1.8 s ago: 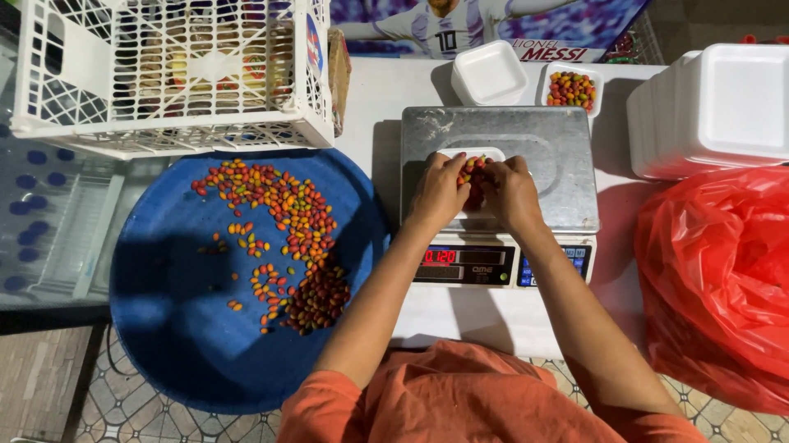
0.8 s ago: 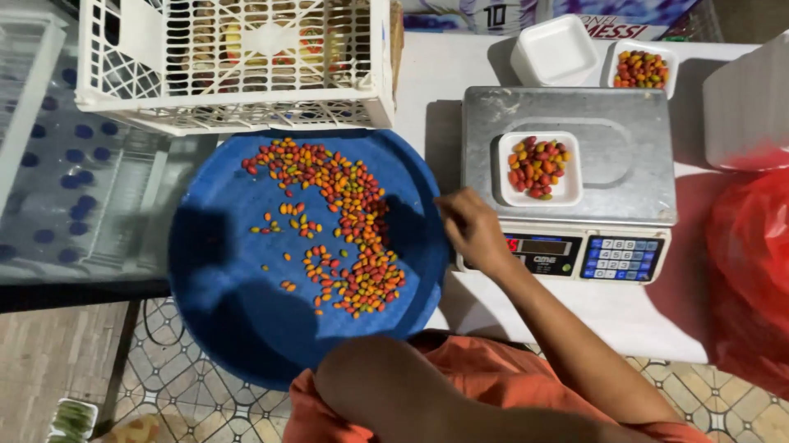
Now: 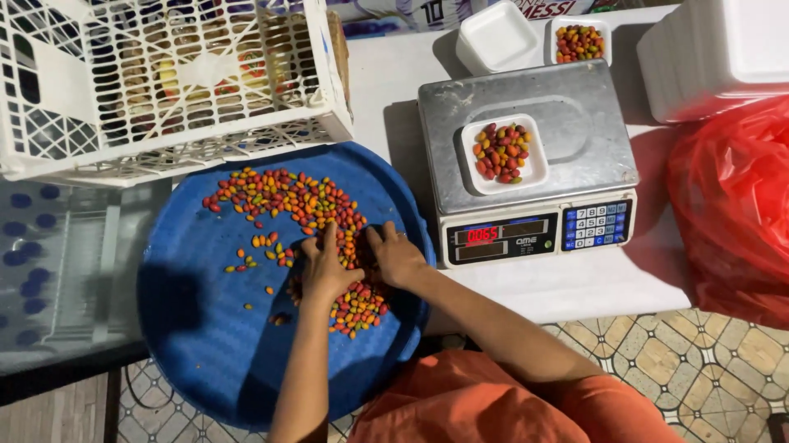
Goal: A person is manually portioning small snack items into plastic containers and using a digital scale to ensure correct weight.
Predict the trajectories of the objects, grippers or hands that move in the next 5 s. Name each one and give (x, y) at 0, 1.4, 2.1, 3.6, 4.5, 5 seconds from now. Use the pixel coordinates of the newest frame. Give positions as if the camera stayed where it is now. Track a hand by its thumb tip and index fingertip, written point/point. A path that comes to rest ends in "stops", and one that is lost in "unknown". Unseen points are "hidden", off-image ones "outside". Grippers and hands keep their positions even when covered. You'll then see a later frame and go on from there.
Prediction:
handful of small red and yellow fruits: (354, 255) (411, 234) (501, 143) hidden hidden hidden
left hand: (362, 275)/(333, 224) (419, 227)/(411, 228) (511, 163)/(503, 141) (470, 131)/(466, 118) (496, 161)/(497, 148) (513, 151)/(517, 136)
right hand: (383, 270)/(369, 230) (404, 214)/(405, 231) (500, 122)/(497, 137) (634, 86)/(632, 89) (527, 154)/(521, 144) (538, 149)/(530, 143)

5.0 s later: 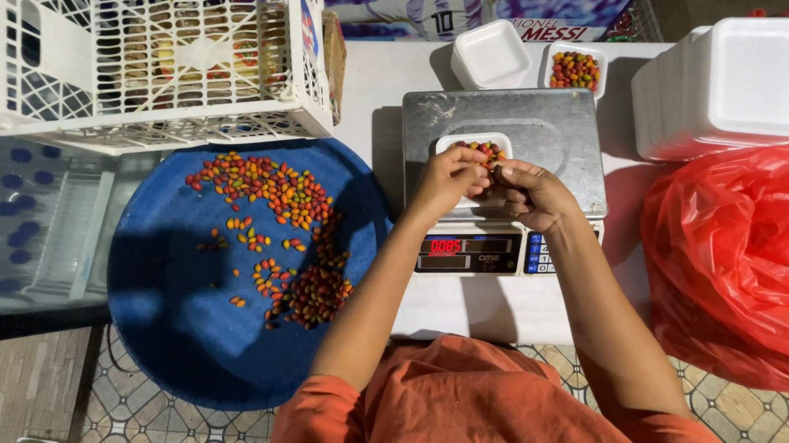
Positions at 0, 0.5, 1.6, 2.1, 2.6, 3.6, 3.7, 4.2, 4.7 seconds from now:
left hand: (478, 171)/(485, 157) (477, 170)/(487, 156) (481, 180)/(485, 173) (471, 166)/(474, 155) (456, 151)/(458, 144) (403, 151)/(408, 147) (407, 153)/(413, 149) (423, 162)/(429, 158) (420, 158)/(425, 154)
right hand: (503, 171)/(496, 165) (505, 158)/(502, 150) (503, 172)/(500, 166) (502, 169)/(498, 154) (524, 155)/(522, 147) (543, 163)/(536, 162) (530, 170)/(523, 166) (456, 194)/(459, 182) (467, 170)/(464, 162)

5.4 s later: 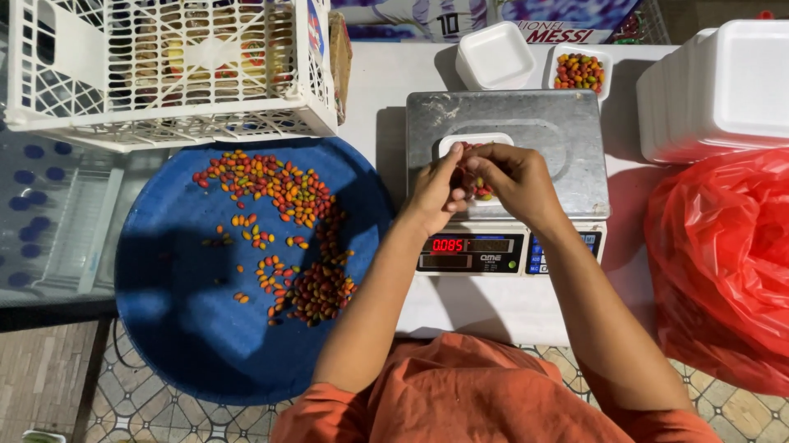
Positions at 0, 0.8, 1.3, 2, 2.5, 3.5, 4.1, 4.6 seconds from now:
small white foam tray: (477, 169) (477, 169) (472, 162) (489, 151) (578, 72) stops
left hand: (460, 142)/(470, 165) (442, 186)/(439, 188) (439, 182)/(437, 178) (430, 159)/(430, 162) (419, 160)/(418, 161) (413, 161)/(414, 158) stops
right hand: (465, 161)/(459, 157) (516, 187)/(514, 189) (505, 180)/(506, 188) (521, 171)/(520, 179) (603, 101)/(601, 108) (602, 88)/(599, 100) (523, 67)/(532, 68) (526, 57)/(529, 63)

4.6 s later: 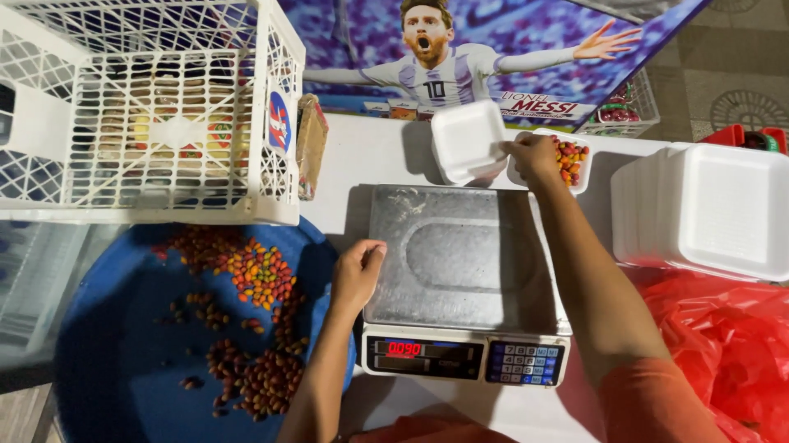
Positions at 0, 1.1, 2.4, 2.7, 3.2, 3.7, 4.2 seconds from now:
small white foam tray: (470, 135) (467, 267) (454, 267) stops
handful of small red and yellow fruits: hidden hidden (281, 289) (275, 337) (273, 355) (279, 350) (271, 365)
left hand: (380, 249)/(384, 244) (353, 229)/(357, 223) (268, 272)/(258, 263) (273, 341)/(267, 316) (272, 372)/(257, 333) (280, 362)/(264, 321) (268, 363)/(267, 343)
right hand: (506, 145)/(510, 151) (511, 288)/(516, 296) (306, 287)/(298, 277) (296, 328)/(287, 312) (269, 355)/(289, 335) (298, 336)/(290, 338) (292, 340)/(282, 343)

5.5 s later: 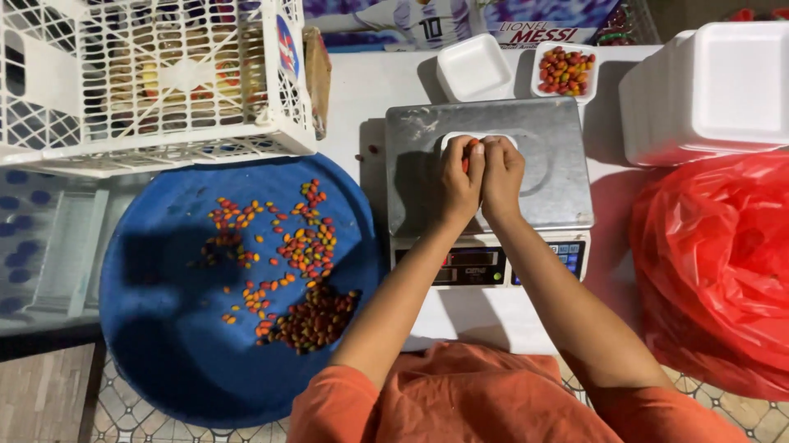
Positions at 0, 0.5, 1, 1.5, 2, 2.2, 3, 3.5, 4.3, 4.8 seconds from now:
handful of small red and yellow fruits: (473, 159) (479, 146) (477, 152) (482, 163) (478, 173) (478, 175) (489, 157) (479, 169) stops
left hand: (480, 145)/(476, 142) (487, 134)/(483, 133) (481, 149)/(481, 141) (482, 144)/(481, 140) (462, 136)/(467, 133) (457, 138)/(461, 132) (431, 164)/(432, 155) (423, 163)/(424, 154) (348, 179)/(349, 170) (306, 258)/(282, 238)
right hand: (489, 143)/(478, 152) (498, 133)/(488, 147) (499, 136)/(490, 151) (498, 141)/(488, 150) (491, 149)/(485, 158) (491, 152)/(483, 153) (521, 177)/(522, 175) (512, 181)/(513, 180) (559, 150)/(558, 145) (440, 208)/(440, 189)

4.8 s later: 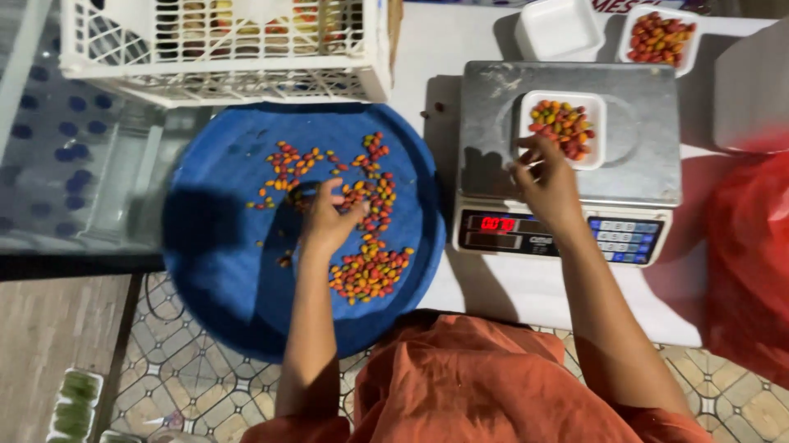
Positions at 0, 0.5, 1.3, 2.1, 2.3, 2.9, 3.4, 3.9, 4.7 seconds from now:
small white foam tray: (562, 129) (562, 129) (562, 129) (562, 129) (562, 129) (562, 129) (562, 129) (565, 130) (572, 114)
handful of small red and yellow fruits: (561, 128) (561, 128) (561, 128) (561, 128) (561, 128) (561, 128) (561, 128) (564, 130) (571, 115)
left hand: (365, 206)/(341, 184) (357, 307)/(330, 265) (373, 267)/(368, 250) (376, 234)/(382, 244) (397, 217)/(404, 229) (455, 193)/(462, 210) (443, 192)/(452, 206) (441, 188)/(448, 203) (397, 183)/(404, 177)
right hand: (515, 165)/(519, 145) (399, 282)/(398, 239) (368, 244)/(373, 253) (392, 234)/(390, 236) (436, 196)/(430, 209) (532, 120)/(543, 120) (634, 80)/(634, 83) (601, 142)/(606, 136) (592, 141)/(593, 142)

